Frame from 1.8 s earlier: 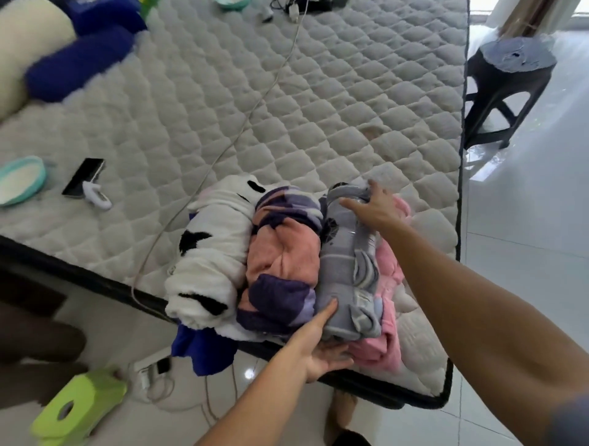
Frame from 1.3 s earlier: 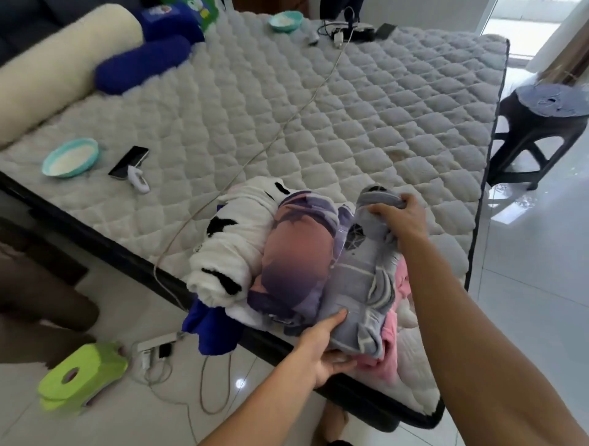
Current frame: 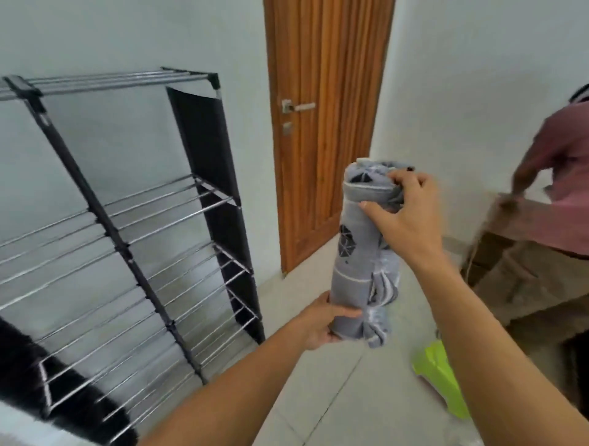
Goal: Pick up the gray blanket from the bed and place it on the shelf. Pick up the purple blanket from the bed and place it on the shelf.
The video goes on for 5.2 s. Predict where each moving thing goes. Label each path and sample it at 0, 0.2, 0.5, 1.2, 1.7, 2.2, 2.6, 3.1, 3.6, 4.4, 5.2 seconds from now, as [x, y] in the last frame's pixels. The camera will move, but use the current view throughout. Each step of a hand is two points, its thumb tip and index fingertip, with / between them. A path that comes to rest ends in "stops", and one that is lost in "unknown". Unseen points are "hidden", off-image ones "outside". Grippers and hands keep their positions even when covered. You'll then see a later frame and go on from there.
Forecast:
gray striped rolled blanket: [368, 250] [300, 212] [221, 193] [194, 184] [189, 178] [181, 171] [182, 178] stops
left hand: [363, 315]/[357, 297] [313, 267]/[299, 256] [242, 237]/[230, 233] [187, 191]/[198, 212] [197, 187]/[197, 189] [197, 189]/[178, 178] [257, 184]/[257, 179] [485, 405]/[478, 408] unknown
right hand: [364, 205]/[386, 178] [287, 172]/[295, 146] [205, 157]/[201, 125] [178, 166]/[190, 156] [176, 168]/[190, 166] [194, 164]/[197, 163] [275, 200]/[280, 198] outside unknown

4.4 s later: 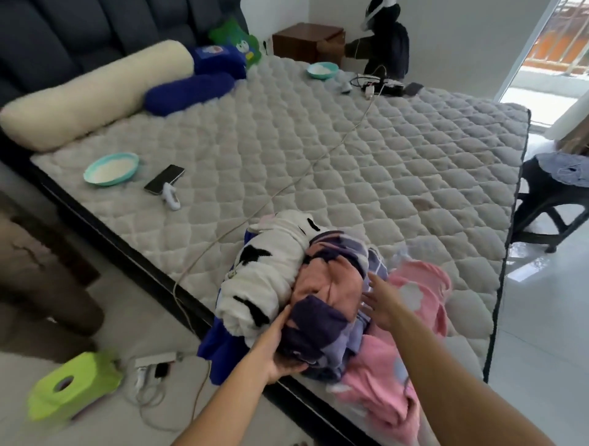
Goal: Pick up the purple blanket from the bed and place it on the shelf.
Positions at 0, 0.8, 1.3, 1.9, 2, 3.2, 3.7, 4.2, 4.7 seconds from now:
purple patchwork rolled blanket: [327, 296] [312, 284] [34, 393] hidden hidden hidden hidden hidden hidden
left hand: [297, 304]/[306, 325] [276, 307]/[286, 308] outside unknown
right hand: [364, 274]/[360, 281] [349, 230]/[349, 248] outside/[38, 310] unknown

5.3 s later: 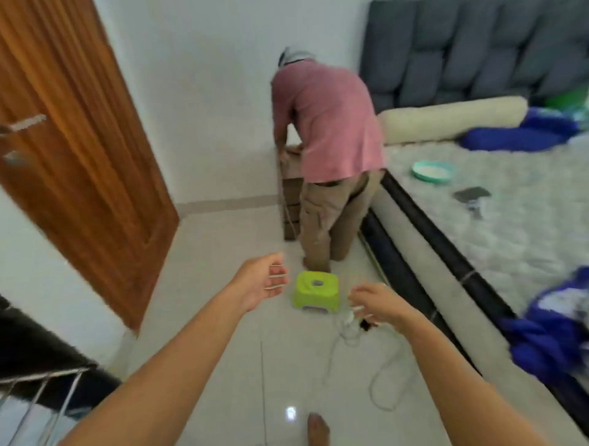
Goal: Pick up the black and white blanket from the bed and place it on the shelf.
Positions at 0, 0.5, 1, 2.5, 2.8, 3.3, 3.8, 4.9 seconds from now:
black and white rolled blanket: outside outside outside outside outside [418, 287] outside outside
left hand: [281, 258]/[283, 263] outside outside outside outside [380, 347]/[369, 344] outside unknown
right hand: [346, 299]/[346, 303] outside outside outside outside [467, 292]/[448, 234] outside outside

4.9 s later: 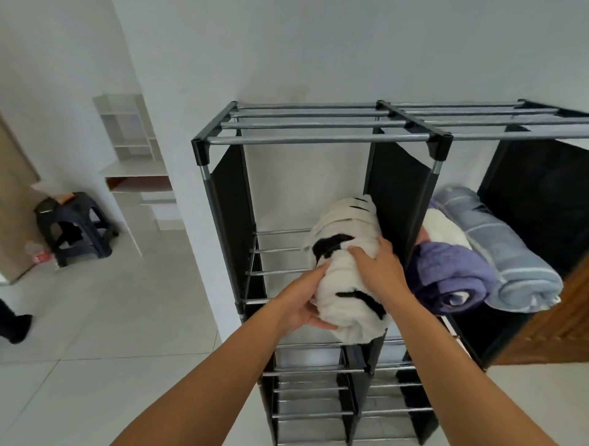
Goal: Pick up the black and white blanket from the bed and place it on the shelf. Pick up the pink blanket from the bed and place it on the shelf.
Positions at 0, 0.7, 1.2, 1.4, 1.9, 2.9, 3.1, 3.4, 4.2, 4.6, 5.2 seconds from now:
black and white rolled blanket: [348, 267] [341, 243] [350, 246] stops
left hand: [334, 261]/[340, 277] [340, 248]/[343, 259] [424, 331]/[416, 337] outside unknown
right hand: [352, 243]/[378, 232] [358, 234]/[369, 223] [453, 412]/[452, 393] outside unknown

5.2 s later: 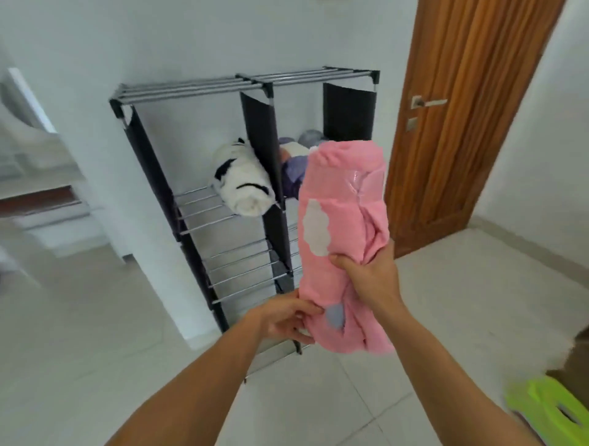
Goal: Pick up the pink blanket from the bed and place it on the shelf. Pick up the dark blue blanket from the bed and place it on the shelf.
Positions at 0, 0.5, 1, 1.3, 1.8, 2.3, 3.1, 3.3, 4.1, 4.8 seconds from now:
pink rolled blanket: [343, 244] [204, 197] [204, 198] [206, 196] [211, 199] [203, 200] stops
left hand: [325, 322]/[326, 301] [206, 237]/[205, 237] [211, 206]/[191, 204] [214, 204]/[188, 195] [212, 207]/[194, 194] [269, 179]/[268, 177] outside unknown
right hand: [333, 256]/[369, 230] [191, 187]/[217, 170] [196, 172]/[206, 163] [212, 169]/[218, 168] [218, 180]/[227, 167] [291, 217]/[289, 212] unknown

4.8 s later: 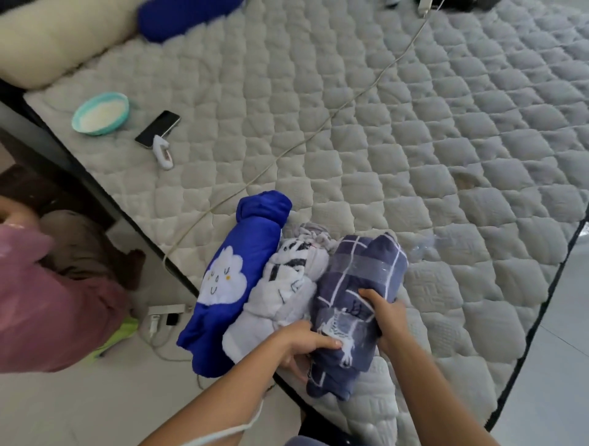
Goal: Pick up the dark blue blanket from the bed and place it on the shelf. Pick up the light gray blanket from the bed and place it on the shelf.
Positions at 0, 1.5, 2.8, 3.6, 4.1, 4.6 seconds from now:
dark blue checked rolled blanket: [354, 311] hidden outside outside hidden hidden
left hand: [343, 345]/[327, 340] outside outside outside outside outside

